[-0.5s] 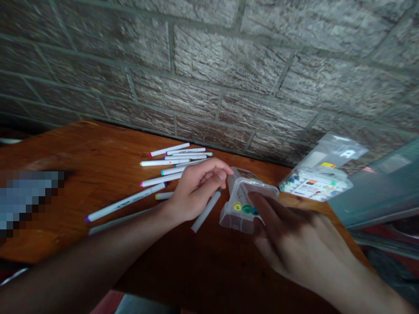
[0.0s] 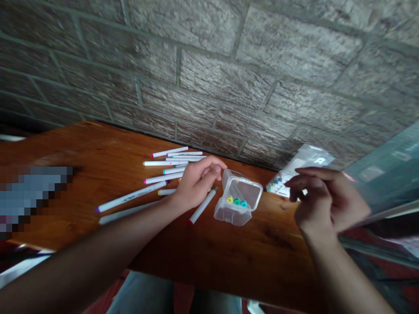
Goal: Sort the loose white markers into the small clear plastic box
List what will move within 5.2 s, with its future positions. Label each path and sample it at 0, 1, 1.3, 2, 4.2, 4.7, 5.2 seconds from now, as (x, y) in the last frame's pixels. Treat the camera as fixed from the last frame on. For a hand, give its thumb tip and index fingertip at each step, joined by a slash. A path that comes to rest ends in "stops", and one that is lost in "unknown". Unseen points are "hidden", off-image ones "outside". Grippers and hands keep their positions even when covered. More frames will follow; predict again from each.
left hand: (220, 166)/(225, 170) (218, 132)/(219, 134) (205, 159)/(205, 159) (200, 176)/(200, 178) (207, 156)/(212, 157) (209, 159)/(214, 158) (210, 160)/(212, 159)
right hand: (314, 171)/(298, 170) (258, 176)/(258, 173) (265, 174)/(256, 178) (262, 173)/(257, 180) (268, 172)/(261, 182) stops

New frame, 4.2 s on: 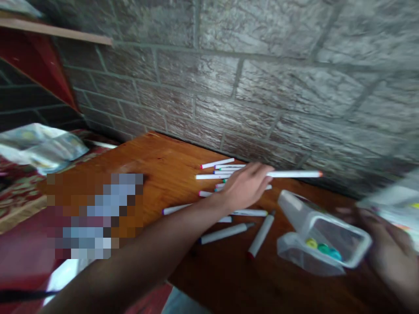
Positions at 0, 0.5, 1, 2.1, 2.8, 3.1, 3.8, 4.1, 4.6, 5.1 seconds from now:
white marker with orange ends: (287, 174) (289, 180) (290, 182) (378, 151) (377, 141) (374, 143) (379, 145) (380, 146) (372, 146) (374, 149)
left hand: (270, 177)/(273, 177) (273, 181)/(280, 180) (273, 182)/(277, 181) (363, 161)/(351, 148) (353, 138)/(347, 131) (369, 144)/(341, 137) (359, 137)/(345, 133) (367, 134)/(347, 136) (358, 144)/(347, 137) (356, 147)/(339, 141)
right hand: (361, 207)/(344, 217) (368, 211)/(345, 216) (367, 212)/(345, 218) outside/(407, 154) outside outside/(401, 146) outside/(412, 149) outside/(416, 154) outside/(418, 150) outside/(413, 148)

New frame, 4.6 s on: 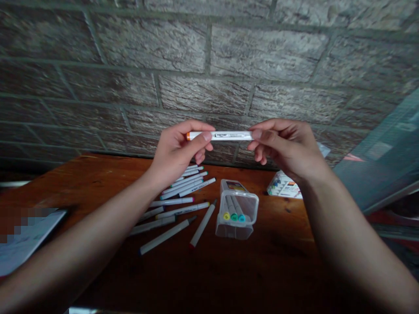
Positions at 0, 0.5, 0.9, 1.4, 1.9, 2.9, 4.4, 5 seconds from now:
white marker with orange ends: (225, 135) (229, 137) (227, 135) (229, 137) (231, 136) (233, 130) (235, 192) (233, 200)
left hand: (215, 136)/(215, 132) (217, 138)/(215, 135) (206, 133)/(212, 128) (214, 136)/(214, 134) (218, 136)/(213, 133) (203, 127)/(210, 124) (199, 187)/(212, 182) (210, 197)/(213, 192)
right hand: (251, 133)/(249, 133) (247, 139)/(247, 132) (252, 138)/(249, 131) (252, 137)/(250, 133) (249, 138)/(250, 132) (267, 132)/(259, 125) (273, 195)/(262, 187) (255, 208)/(257, 200)

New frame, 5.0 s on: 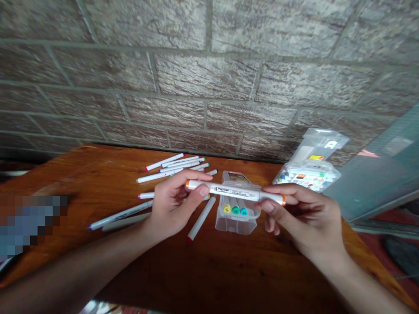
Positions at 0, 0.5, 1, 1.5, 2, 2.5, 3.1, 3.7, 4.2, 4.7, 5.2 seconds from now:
left hand: (208, 187)/(212, 182) (216, 194)/(216, 188) (213, 193)/(217, 188) (216, 194)/(217, 189) (207, 190)/(215, 185) (198, 180)/(211, 180) (196, 178)/(209, 179) (198, 192)/(208, 185) (208, 190)/(212, 185) (218, 199)/(214, 191) (213, 195)/(216, 191)
right hand: (260, 201)/(262, 193) (255, 202)/(261, 194) (259, 200)/(261, 194) (257, 200)/(260, 195) (266, 197)/(261, 190) (279, 187)/(266, 185) (285, 187)/(268, 184) (281, 191)/(268, 184) (276, 192)/(263, 185) (258, 202)/(262, 197) (262, 200)/(261, 195)

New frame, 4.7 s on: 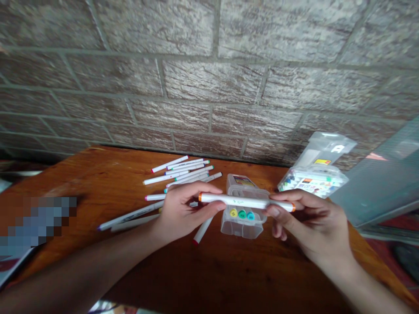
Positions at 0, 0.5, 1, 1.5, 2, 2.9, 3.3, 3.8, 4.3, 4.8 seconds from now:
white marker with orange ends: (245, 202) (245, 202) (244, 203) (245, 202) (244, 204) (245, 199) (244, 195) stops
left hand: (225, 202)/(221, 195) (219, 199)/(223, 195) (222, 200)/(223, 196) (221, 200)/(224, 196) (223, 200)/(226, 196) (211, 191)/(221, 188) (207, 186)/(219, 184) (204, 184)/(217, 181) (201, 185)/(217, 182) (205, 185)/(217, 182)
right hand: (266, 207)/(269, 201) (270, 205)/(268, 200) (266, 205)/(266, 203) (266, 206)/(267, 204) (263, 207)/(266, 207) (277, 202)/(267, 195) (287, 197)/(271, 188) (288, 195)/(270, 186) (291, 195)/(273, 189) (292, 193)/(273, 188)

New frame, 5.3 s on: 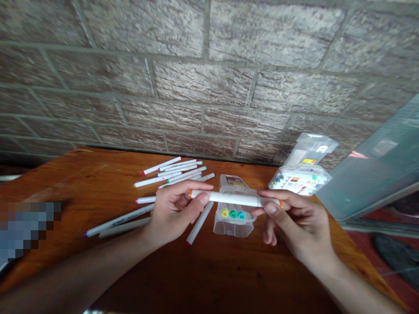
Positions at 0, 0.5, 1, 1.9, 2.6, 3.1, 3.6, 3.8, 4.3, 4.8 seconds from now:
left hand: (210, 194)/(213, 190) (217, 203)/(216, 198) (214, 204)/(218, 199) (215, 204)/(216, 200) (217, 205)/(217, 201) (214, 202)/(217, 199) (204, 191)/(210, 187) (201, 188)/(209, 184) (198, 185)/(209, 182) (196, 185)/(209, 182)
right hand: (265, 201)/(258, 194) (253, 210)/(259, 204) (257, 207)/(258, 203) (254, 210)/(259, 204) (253, 211)/(260, 206) (259, 206)/(260, 204) (271, 198)/(265, 194) (274, 198)/(265, 192) (279, 192)/(265, 188) (280, 191)/(267, 187)

